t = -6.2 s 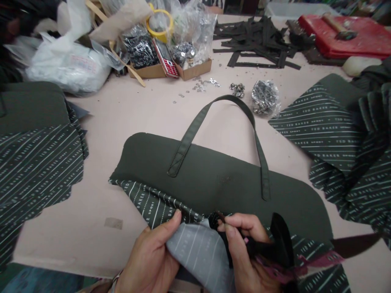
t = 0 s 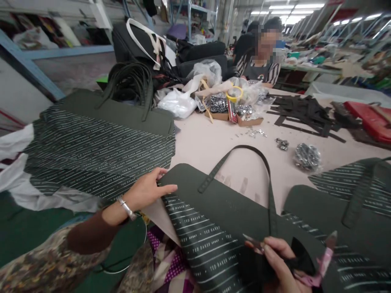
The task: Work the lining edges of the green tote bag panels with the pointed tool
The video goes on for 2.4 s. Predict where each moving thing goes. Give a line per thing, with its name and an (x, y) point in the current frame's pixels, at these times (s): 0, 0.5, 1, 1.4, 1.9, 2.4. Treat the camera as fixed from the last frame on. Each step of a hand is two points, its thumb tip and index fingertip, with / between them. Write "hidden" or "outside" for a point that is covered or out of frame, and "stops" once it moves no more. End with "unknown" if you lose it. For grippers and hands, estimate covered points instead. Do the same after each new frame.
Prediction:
black cloth scrap: hidden (300, 263) (299, 263) (294, 255) (294, 257) (292, 262)
green tote panel with striped lining: (229, 232) (234, 228) (238, 221) (240, 220) (239, 222) (236, 222)
left hand: (175, 184)/(168, 173) (202, 212)/(197, 209) (221, 211)/(225, 212) (222, 212)/(229, 216) (226, 211)/(230, 222) (223, 215)/(230, 221)

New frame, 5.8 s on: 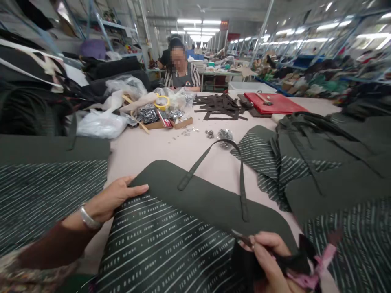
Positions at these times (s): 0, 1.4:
green tote panel with striped lining: (195, 224) (189, 216)
left hand: (155, 187)/(155, 182) (165, 218)/(172, 221)

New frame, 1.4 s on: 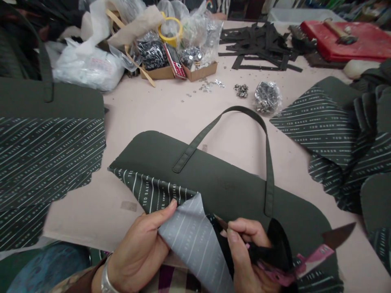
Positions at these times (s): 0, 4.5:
pointed tool with pink-wrapped handle: (266, 262) outside
black cloth scrap: (277, 246) outside
left hand: (179, 201)/(188, 204) (107, 156)/(105, 156)
right hand: (233, 229)/(229, 230) (264, 254)/(262, 242)

